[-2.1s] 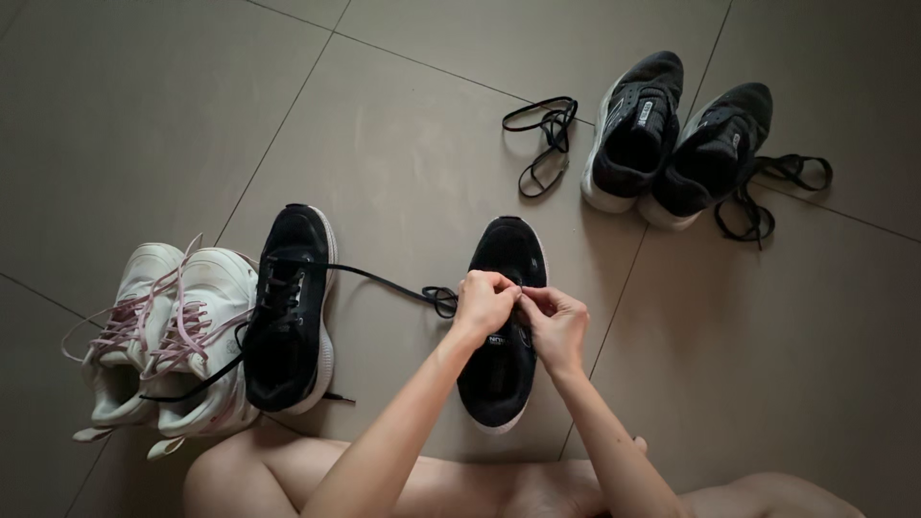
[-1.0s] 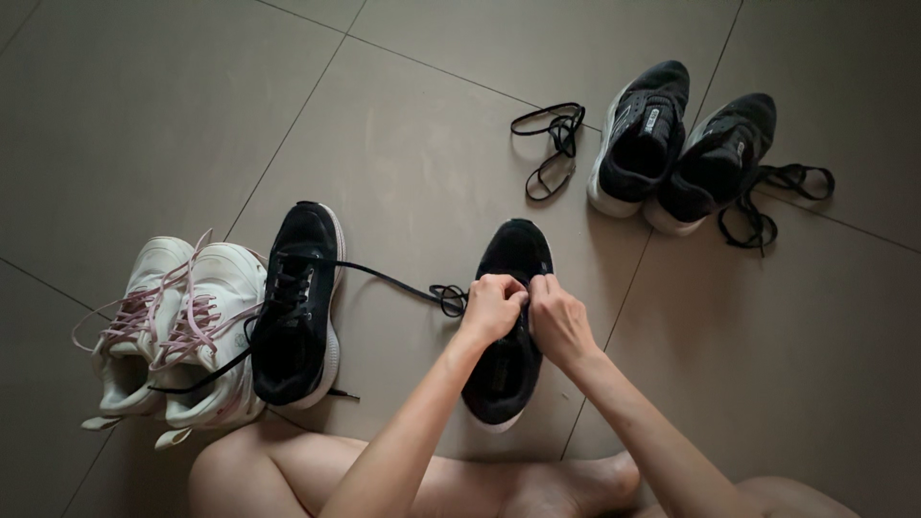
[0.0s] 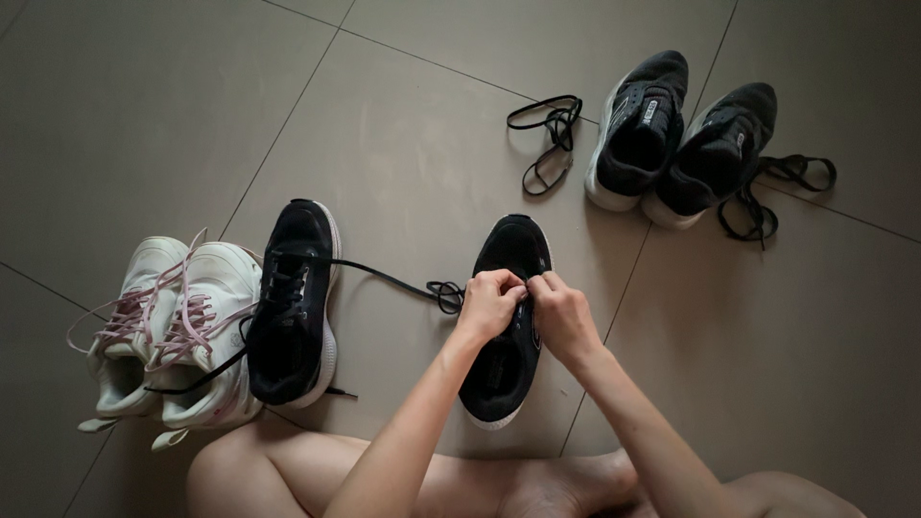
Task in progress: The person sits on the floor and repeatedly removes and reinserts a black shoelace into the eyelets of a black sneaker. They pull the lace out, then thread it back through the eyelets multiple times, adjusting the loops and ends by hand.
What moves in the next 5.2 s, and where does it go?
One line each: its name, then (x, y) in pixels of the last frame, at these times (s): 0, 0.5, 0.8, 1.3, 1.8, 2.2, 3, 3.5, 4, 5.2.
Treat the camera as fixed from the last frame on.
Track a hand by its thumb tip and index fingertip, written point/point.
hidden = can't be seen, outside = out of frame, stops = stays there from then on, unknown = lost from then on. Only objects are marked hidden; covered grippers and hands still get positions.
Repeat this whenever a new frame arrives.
black sneaker with white sole: (507, 325) (507, 325) (508, 324) (497, 335) (497, 335) (497, 335) (497, 335) (502, 327) (512, 303) (463, 192)
black shoelace: (453, 296) (454, 297) (454, 297) (442, 302) (492, 274) (474, 264) (465, 270) (434, 303) (442, 304) (412, 216)
left hand: (524, 287)/(520, 285) (525, 288)/(520, 286) (521, 284)/(521, 288) (515, 288)/(512, 285) (512, 266)/(519, 263) (510, 267)/(513, 265) (496, 274)/(500, 275) (492, 305)/(486, 304) (491, 272)/(485, 271) (450, 171)/(449, 179)
right hand: (537, 296)/(533, 289) (536, 287)/(540, 284) (544, 285)/(543, 287) (528, 299)/(526, 254) (525, 286)/(530, 275) (519, 280)/(527, 258) (514, 293)/(514, 257) (513, 315)/(532, 271) (533, 270)/(529, 261) (495, 129)/(486, 141)

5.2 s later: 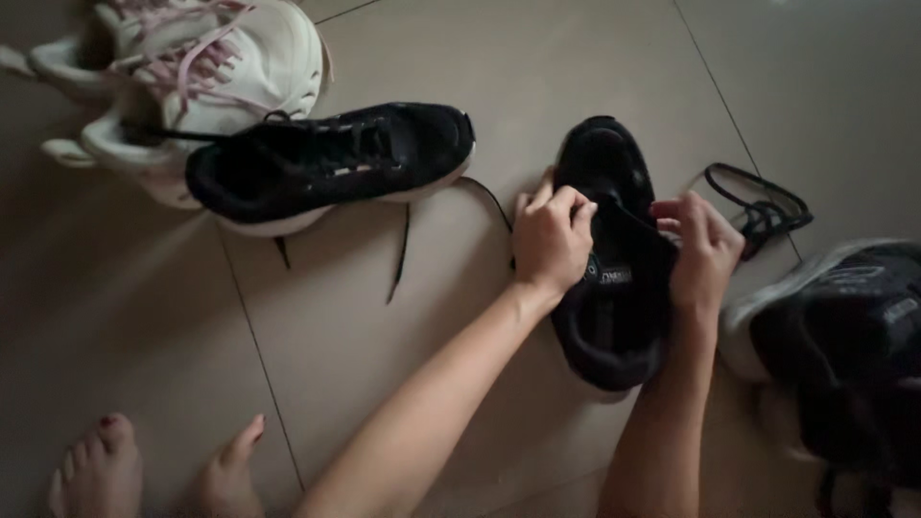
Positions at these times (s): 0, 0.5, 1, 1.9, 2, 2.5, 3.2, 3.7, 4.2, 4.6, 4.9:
black sneaker with white sole: (612, 256) (611, 278) (603, 287) (640, 346) (627, 343) (563, 428) hidden hidden hidden outside (726, 470)
black shoelace: (509, 230) (500, 252) (501, 240) (526, 249) (510, 235) (493, 210) (487, 384) (517, 346) outside (586, 361) (573, 329)
left hand: (592, 209)/(583, 218) (583, 244)/(578, 245) (591, 250)/(585, 243) (622, 272)/(621, 264) (613, 271)/(617, 262) (584, 275)/(580, 267) (602, 306)/(605, 273) (633, 243)/(626, 213) (790, 471)/(773, 439) (732, 399)/(723, 383) (724, 366)/(719, 355)
right hand: (691, 198)/(662, 204) (638, 270)/(650, 236) (609, 293)/(618, 281) (701, 296)/(661, 273) (690, 334)/(663, 298) (589, 389)/(601, 352) outside outside (658, 480)/(685, 445) (672, 398)/(675, 391) (683, 373)/(679, 368)

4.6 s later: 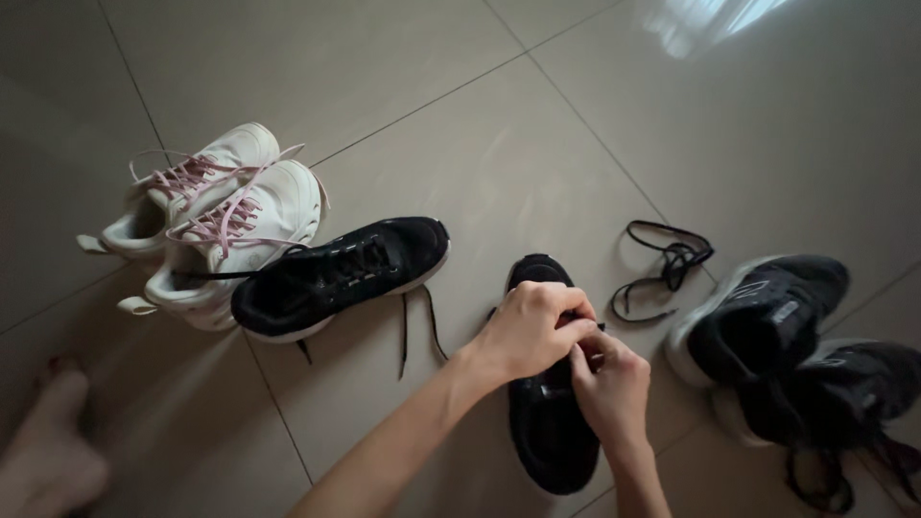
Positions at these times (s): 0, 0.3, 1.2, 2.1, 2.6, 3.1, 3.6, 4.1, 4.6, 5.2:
black sneaker with white sole: (551, 380) (551, 344) (550, 309) (516, 363) (516, 363) (516, 363) (516, 363) (518, 356) (514, 392) (565, 469)
black shoelace: (492, 315) (490, 300) (480, 268) (520, 327) (508, 326) (477, 310) (467, 309) (466, 312) (460, 350) (504, 423)
left hand: (588, 321)/(585, 313) (579, 299)/(579, 293) (560, 283)/(558, 276) (543, 336)/(540, 336) (536, 335)/(534, 339) (522, 342)/(525, 345) (519, 356)/(522, 357) (515, 341)/(515, 341) (522, 378)/(517, 378) (599, 461)/(590, 455)
right hand: (574, 343)/(577, 338) (581, 324)/(580, 322) (569, 293)/(567, 280) (550, 336)/(557, 340) (544, 339)/(550, 331) (556, 348)/(565, 325) (539, 355)/(542, 343) (533, 339)/(537, 322) (552, 363)/(548, 349) (629, 460)/(621, 430)

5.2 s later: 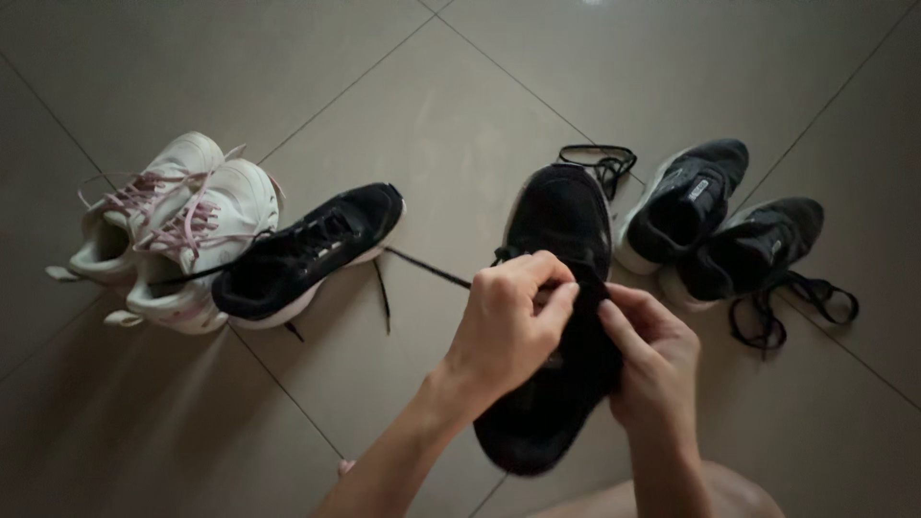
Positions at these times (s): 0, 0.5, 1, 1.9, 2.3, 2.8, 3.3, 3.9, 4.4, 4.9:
black sneaker with white sole: (555, 317) (605, 306) (632, 325) (571, 351) (566, 353) (584, 353) (562, 345) (545, 354) (531, 361) (548, 346)
black shoelace: (497, 262) (530, 220) (555, 255) (635, 374) (516, 290) (526, 289) (494, 305) (483, 322) (474, 318) (478, 336)
left hand: (575, 279)/(569, 278) (634, 287)/(627, 280) (675, 369)/(666, 358) (690, 393)/(674, 387) (656, 383)/(641, 384) (617, 377)/(610, 372) (590, 395)/(606, 375) (602, 396)/(599, 388) (598, 408)/(598, 410) (609, 423)/(589, 424)
right hand: (610, 304)/(603, 284) (695, 321)/(682, 290) (725, 378)/(704, 342) (659, 394)/(636, 357) (632, 399)/(621, 361) (615, 406)/(625, 381) (601, 403)/(613, 357) (612, 407)/(605, 367) (611, 407)/(579, 373) (588, 408)/(588, 375)

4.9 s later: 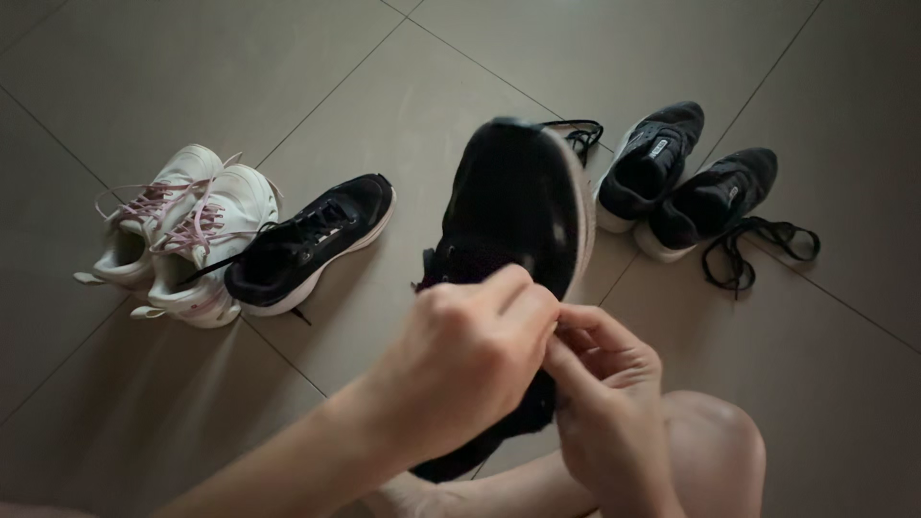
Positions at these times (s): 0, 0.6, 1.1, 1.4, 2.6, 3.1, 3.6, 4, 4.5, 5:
black sneaker with white sole: (504, 288) (476, 252) (432, 197) (420, 214) (428, 256) (436, 252) (451, 247) (456, 246) (469, 250) (458, 305)
black shoelace: (433, 265) (423, 232) (412, 185) (410, 187) (363, 241) (369, 233) (390, 236) (398, 237) (413, 240) (426, 291)
left hand: (545, 324)/(528, 326) (496, 283)/(494, 282) (498, 240)/(495, 230) (494, 247)/(487, 242) (478, 296)/(471, 286) (487, 291)/(479, 284) (479, 321)/(494, 290) (488, 300)/(486, 290) (506, 332)/(504, 299) (470, 295)/(469, 295)
right hand: (544, 339)/(542, 311) (525, 309)/(523, 284) (537, 244)/(537, 230) (533, 256)/(531, 240) (548, 301)/(509, 303) (548, 303)/(520, 297) (539, 307)/(522, 298) (537, 312)/(524, 303) (545, 317)/(535, 298) (479, 302)/(480, 295)

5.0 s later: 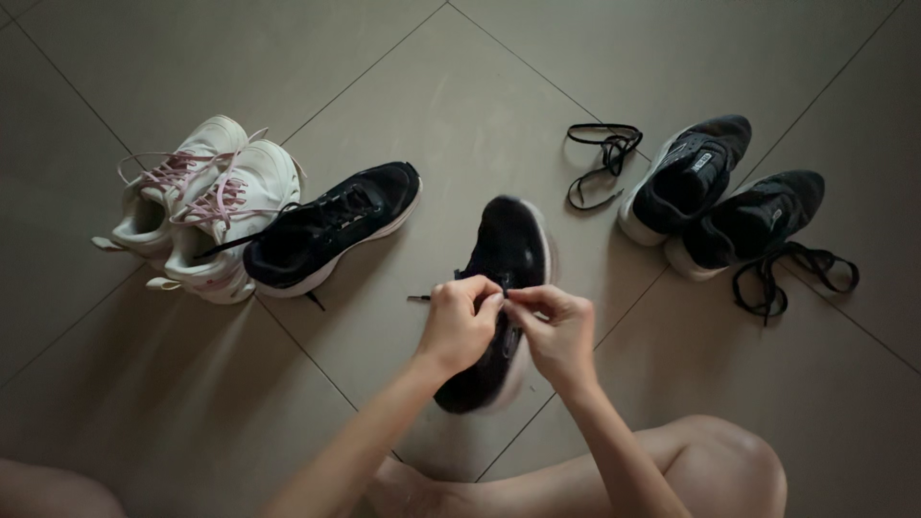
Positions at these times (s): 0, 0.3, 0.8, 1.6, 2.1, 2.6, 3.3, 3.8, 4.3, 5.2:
black shoelace: (458, 282) (451, 281) (453, 272) (442, 282) (522, 251) (522, 238) (516, 227) (517, 238) (523, 244) (529, 260)
left hand: (505, 290)/(503, 290) (516, 287)/(513, 284) (513, 282)/(514, 276) (519, 267)/(521, 264) (546, 236)/(552, 239) (556, 244)/(557, 250) (549, 243)/(541, 247) (560, 254)/(563, 256) (561, 262)/(565, 259) (573, 277)/(571, 279)
right hand: (511, 298)/(512, 291) (527, 281)/(525, 279) (531, 276)/(527, 272) (553, 261)/(554, 258) (551, 251)/(554, 236) (595, 247)/(595, 241) (568, 244)/(570, 239) (569, 253)/(582, 235) (591, 256)/(608, 247) (603, 275)/(626, 256)

